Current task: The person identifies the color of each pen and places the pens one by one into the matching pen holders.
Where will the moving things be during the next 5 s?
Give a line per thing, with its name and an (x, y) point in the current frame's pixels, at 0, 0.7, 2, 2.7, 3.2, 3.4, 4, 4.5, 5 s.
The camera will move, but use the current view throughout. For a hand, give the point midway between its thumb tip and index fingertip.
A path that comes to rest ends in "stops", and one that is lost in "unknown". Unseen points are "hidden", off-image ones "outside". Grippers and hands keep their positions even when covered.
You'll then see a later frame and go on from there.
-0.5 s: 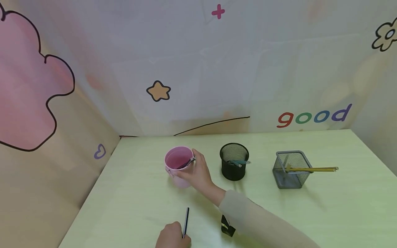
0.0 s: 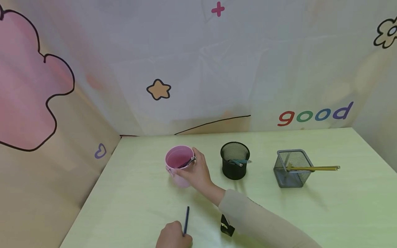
dark blue pencil: (185, 225) (180, 228) (153, 197) (145, 182) (151, 168) (156, 165) (162, 165) (173, 167) (179, 166)
left hand: (187, 231) (184, 229) (158, 188) (153, 175) (159, 163) (162, 161) (167, 162) (175, 164) (178, 165)

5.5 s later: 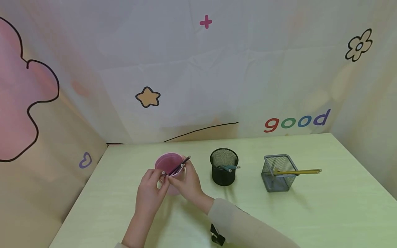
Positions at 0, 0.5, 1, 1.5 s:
right hand: (178, 163) (178, 163) (179, 163) (187, 163)

